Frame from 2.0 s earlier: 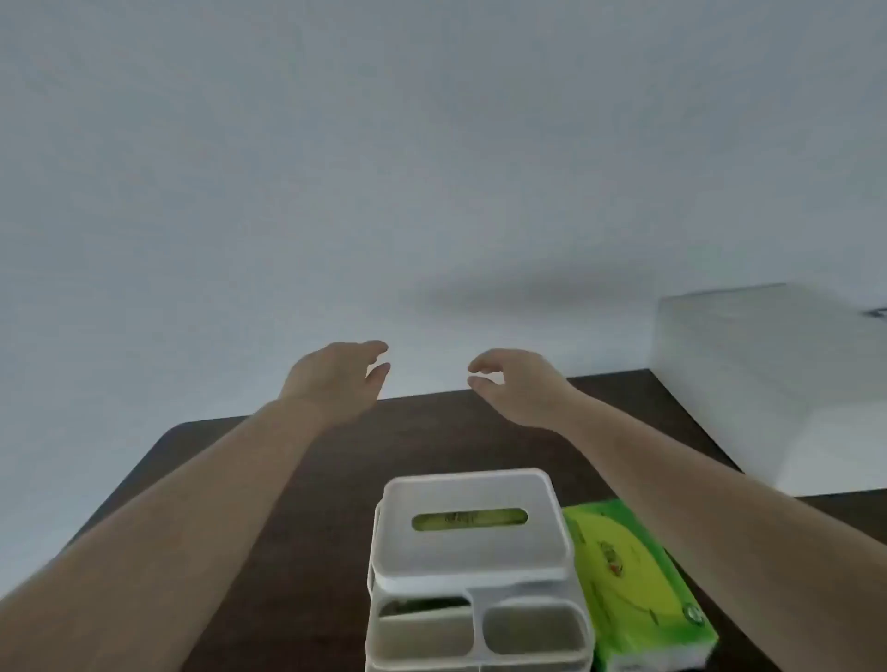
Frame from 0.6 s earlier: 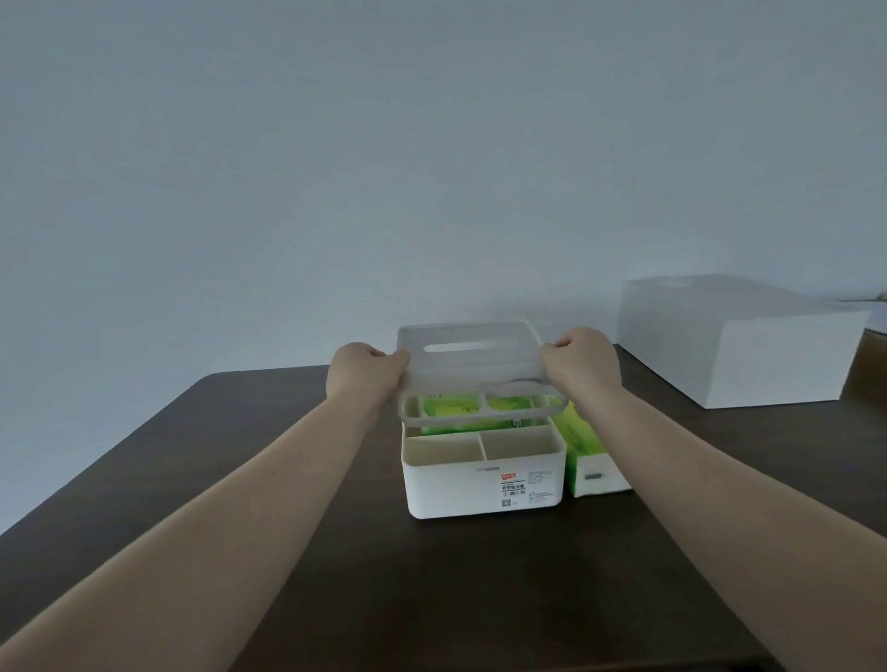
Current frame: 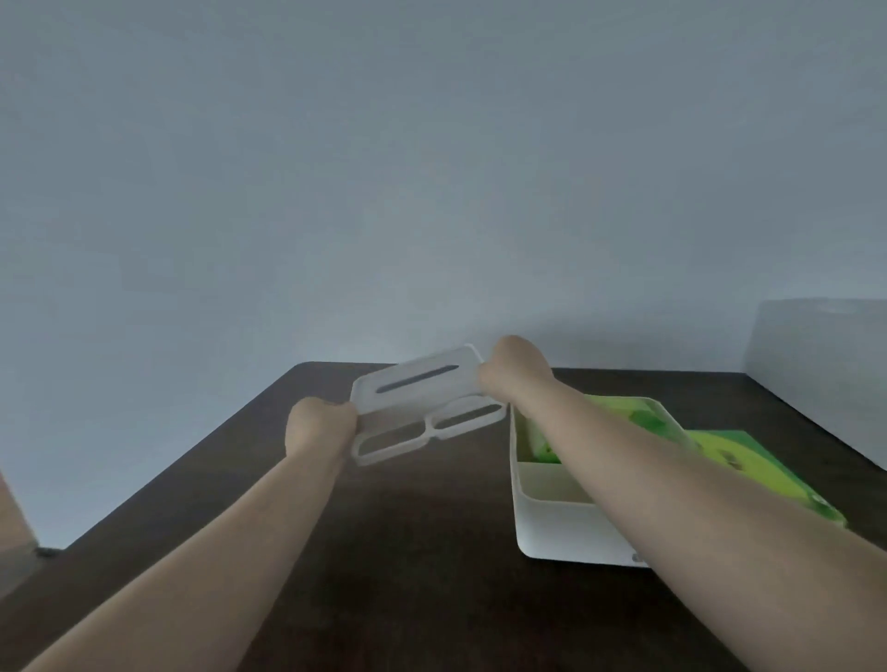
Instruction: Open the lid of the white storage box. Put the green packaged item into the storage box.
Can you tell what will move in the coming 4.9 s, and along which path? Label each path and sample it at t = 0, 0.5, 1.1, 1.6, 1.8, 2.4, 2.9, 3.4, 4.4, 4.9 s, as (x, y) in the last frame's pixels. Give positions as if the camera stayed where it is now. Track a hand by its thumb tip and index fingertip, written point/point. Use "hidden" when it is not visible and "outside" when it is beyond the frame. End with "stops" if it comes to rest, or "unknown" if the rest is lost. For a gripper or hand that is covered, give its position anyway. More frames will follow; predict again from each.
white slotted box lid: (423, 398) (418, 432) (495, 436) (495, 436) (495, 436) (495, 436) (495, 436) (495, 436) (475, 450) (481, 388)
crumpled green tissue pack: (617, 420) (617, 420) (617, 420) (617, 420) (595, 427) (600, 386) (527, 358) (543, 377) stops
full green tissue pack: (762, 474) (762, 474) (762, 474) (762, 474) (752, 503) (757, 472) (652, 384) (622, 424) (659, 447) (659, 447)
left hand: (345, 415)/(345, 432) (349, 456)/(351, 455) (497, 384)/(488, 392) (551, 403)/(525, 414) (533, 405)/(531, 409) (542, 341)/(540, 362) (510, 351)/(512, 357) (496, 388)/(497, 386) (398, 474)/(397, 479) (372, 409)/(373, 415)
right hand: (493, 372)/(498, 383) (465, 414)/(471, 424) (600, 360)/(619, 384) (736, 444)/(724, 421) (692, 477)/(725, 439) (714, 465)/(728, 398) (645, 426)/(586, 341) (621, 447)/(560, 393) (581, 404)/(569, 404) (615, 369)/(599, 357)

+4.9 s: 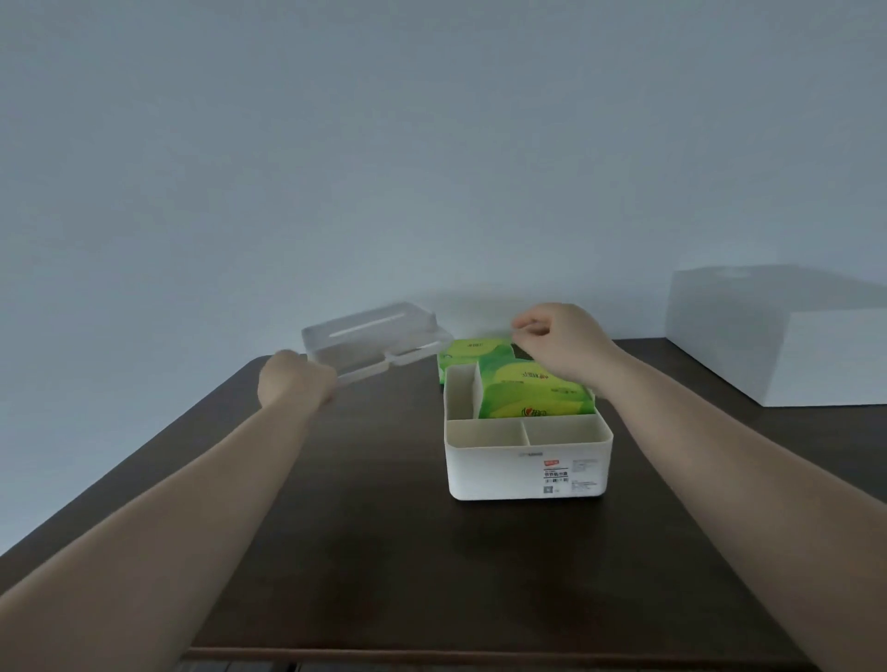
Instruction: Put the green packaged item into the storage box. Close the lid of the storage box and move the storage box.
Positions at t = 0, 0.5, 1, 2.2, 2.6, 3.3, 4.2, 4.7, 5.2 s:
white slotted box lid: (374, 341) (521, 342) (537, 390) (525, 393) (526, 384) (521, 390) (553, 399) (624, 355) (663, 315)
white storage box with compartments: (525, 448) (525, 448) (525, 448) (525, 448) (525, 448) (525, 448) (526, 457) (592, 421) (649, 368)
full green tissue pack: (534, 392) (534, 392) (534, 392) (534, 392) (534, 392) (534, 392) (543, 385) (619, 346) (666, 305)
left hand: (314, 385)/(316, 391) (431, 372)/(432, 382) (446, 418)/(446, 426) (448, 383)/(451, 369) (457, 376)/(464, 366) (448, 369)/(452, 368) (441, 431)/(445, 455) (519, 387)/(521, 408) (589, 348)/(591, 367)
right hand: (519, 331)/(510, 323) (567, 334)/(567, 354) (579, 376)/(588, 395) (589, 382)/(576, 371) (576, 367)/(577, 379) (572, 364)/(563, 373) (615, 440)/(609, 456) (678, 411)/(671, 417) (722, 360)/(714, 369)

